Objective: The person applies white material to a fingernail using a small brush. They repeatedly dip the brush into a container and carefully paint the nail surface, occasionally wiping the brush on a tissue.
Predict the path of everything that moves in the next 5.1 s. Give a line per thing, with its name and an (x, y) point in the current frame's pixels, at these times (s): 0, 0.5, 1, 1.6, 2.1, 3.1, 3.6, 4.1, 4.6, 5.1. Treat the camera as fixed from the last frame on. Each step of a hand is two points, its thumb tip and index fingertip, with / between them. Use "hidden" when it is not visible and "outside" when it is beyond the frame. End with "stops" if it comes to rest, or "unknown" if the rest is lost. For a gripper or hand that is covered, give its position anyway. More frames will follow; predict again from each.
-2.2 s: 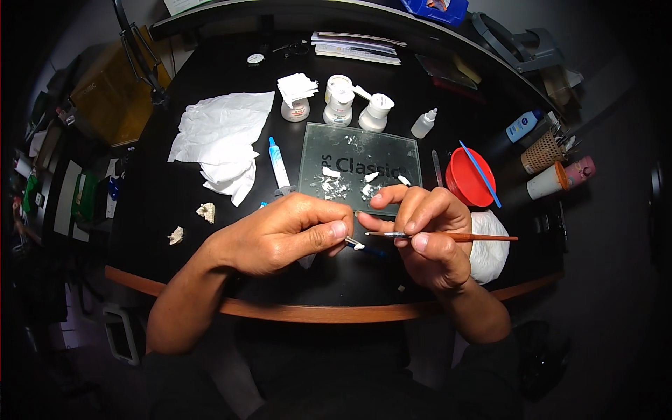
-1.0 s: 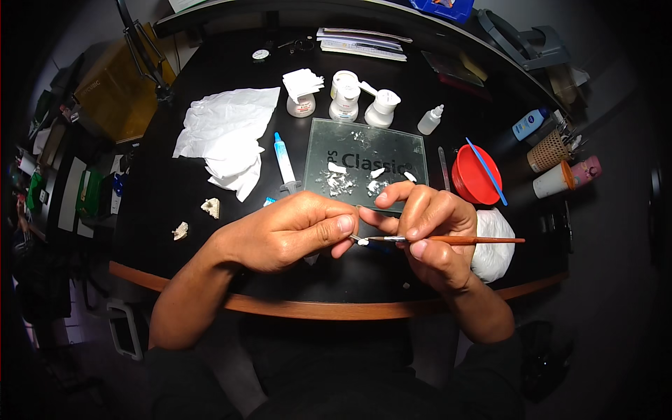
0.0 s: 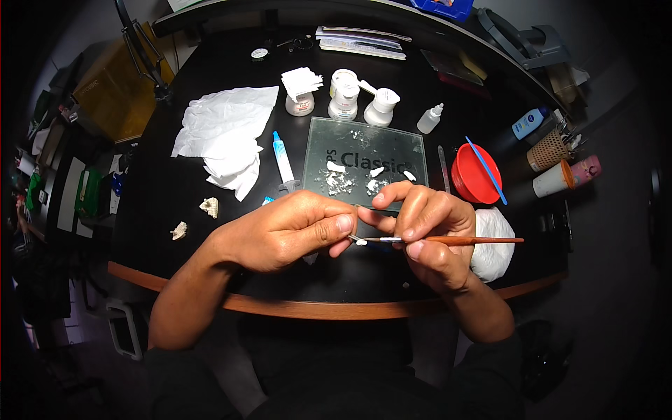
small brush with orange-brown handle: (444, 240) (445, 240) (445, 238) (444, 239) (444, 239) (442, 239) (445, 238) (437, 208) (399, 210) (402, 210)
small white tooth-like piece on a metal pin: (360, 242) (360, 242) (361, 242) (360, 243) (359, 242) (359, 243) (362, 243) (319, 153) (315, 141) (319, 143)
right hand: (410, 243)/(412, 240) (414, 243)/(412, 241) (413, 241)/(413, 239) (413, 241)/(413, 239) (413, 243)/(411, 241) (407, 243)/(408, 241) (413, 240)/(411, 240) (390, 191)/(391, 186) (361, 198)/(361, 192) (363, 199)/(363, 191)

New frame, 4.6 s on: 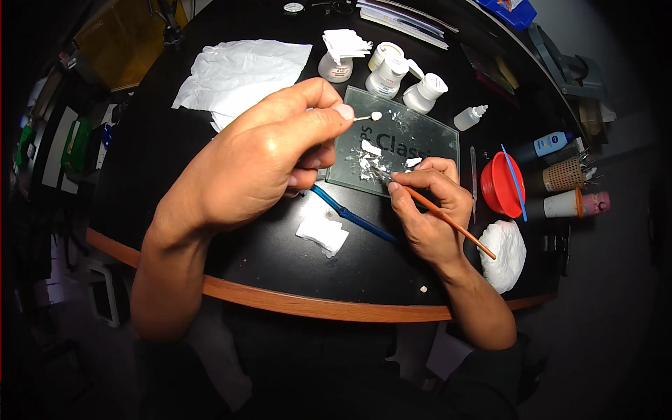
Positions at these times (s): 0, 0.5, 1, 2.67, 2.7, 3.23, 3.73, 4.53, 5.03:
small brush with orange-brown handle: (433, 209) (435, 209) (437, 208) (462, 286) stops
small white tooth-like piece on a metal pin: (374, 115) (374, 118) (381, 126) (405, 222) stops
left hand: (345, 103)/(341, 135) (352, 114)/(330, 138) (354, 123)/(347, 143) (383, 214)/(398, 209) stops
right hand: (393, 188)/(394, 181) (395, 189)/(397, 180) (395, 187)/(398, 177) (431, 254)/(445, 253) (431, 254)/(445, 254) (431, 258)/(445, 255) stops

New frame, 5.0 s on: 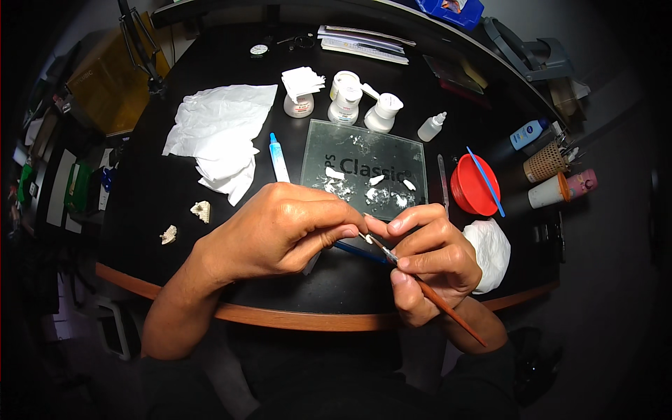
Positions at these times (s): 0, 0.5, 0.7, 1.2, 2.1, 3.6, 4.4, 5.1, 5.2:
small brush with orange-brown handle: (426, 290) (428, 287) (426, 287) (428, 287) (430, 288) (437, 289) (439, 284) (459, 258) (460, 254)

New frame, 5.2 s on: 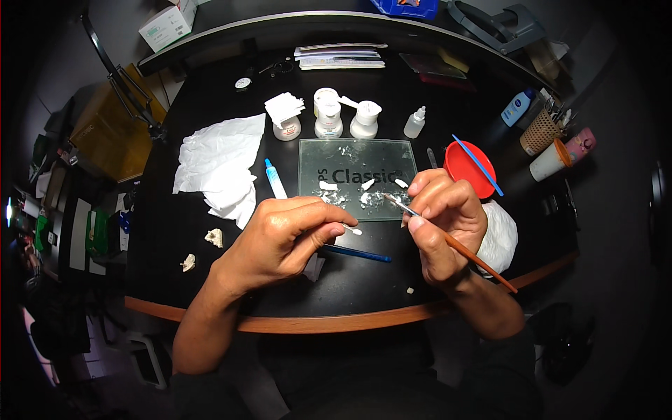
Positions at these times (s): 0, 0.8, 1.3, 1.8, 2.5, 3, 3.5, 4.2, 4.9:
small brush with orange-brown handle: (449, 240) (411, 224) (371, 283) (430, 225) (419, 228) (418, 228) (416, 241) (421, 235) (489, 186)
small white tooth-like piece on a metal pin: (355, 231) (290, 153) (282, 154) (330, 199) (332, 199) (333, 199) (329, 198) (330, 190) (323, 190)
small folded white tissue: (314, 268) (314, 268) (305, 266) (357, 202) (347, 213) (348, 212) (357, 231) (322, 286) (322, 286)
left hand: (341, 229)/(349, 223) (276, 162)/(288, 168) (272, 160)/(288, 176) (317, 201)/(320, 214) (319, 205)/(320, 217) (317, 202)/(319, 214) (313, 197)/(317, 203) (319, 193)/(329, 214) (309, 192)/(318, 210)
right hand: (414, 222)/(428, 215) (371, 210)/(373, 209) (340, 267)/(341, 265) (380, 208)/(407, 217) (374, 216)/(396, 227) (372, 216)/(396, 227) (382, 232)/(395, 237) (403, 218)/(400, 196) (461, 170)/(464, 164)

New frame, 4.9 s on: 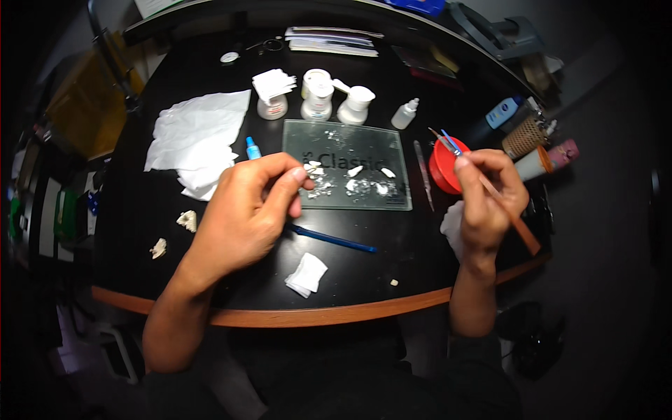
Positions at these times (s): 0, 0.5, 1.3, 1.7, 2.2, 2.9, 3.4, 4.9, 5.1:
small brush with orange-brown handle: (485, 184) (514, 172) (446, 278) (433, 284) (447, 261) (442, 274) (441, 279) (440, 250) (438, 249)
small white tooth-like piece on a metal pin: (317, 171) (320, 170) (342, 190) (348, 192) (361, 222) (363, 233) (364, 236) (365, 220) (366, 221)
left hand: (303, 172)/(308, 192) (303, 168)/(307, 186) (327, 188)/(327, 193) (333, 191)/(331, 195) (347, 221)/(359, 216) (353, 230)/(358, 230) (354, 233)/(358, 233) (345, 224)/(348, 235) (345, 225)/(350, 233)
right hand: (459, 165)/(462, 160) (490, 167)/(492, 167) (421, 256)/(427, 249) (394, 270)/(393, 258) (407, 242)/(423, 233) (400, 254)/(410, 248) (399, 257)/(407, 254) (403, 234)/(411, 228) (403, 235)/(410, 230)

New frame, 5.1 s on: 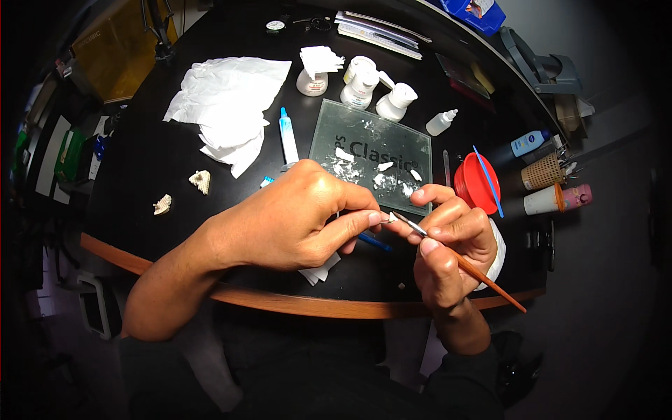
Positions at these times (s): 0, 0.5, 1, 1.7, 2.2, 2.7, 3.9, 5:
small brush with orange-brown handle: (458, 259) (459, 262) (464, 244) (455, 244) (453, 260) (452, 264) (451, 265) (461, 245)
small white tooth-like piece on a metal pin: (391, 217) (390, 218) (374, 186) (375, 188) (385, 205) (383, 208) (383, 213) (382, 196)
left hand: (370, 218)/(371, 227) (369, 219)/(370, 226) (361, 192)/(357, 208) (362, 191)/(359, 212) (370, 203)/(375, 212) (369, 206)/(369, 217) (367, 214)/(366, 219) (370, 202)/(369, 219)
right hand: (425, 239)/(435, 236) (428, 241)/(438, 237) (441, 228)/(449, 217) (427, 221)/(430, 215) (420, 235)/(431, 233) (415, 240)/(426, 239) (417, 243)/(427, 242) (428, 223)/(432, 212)

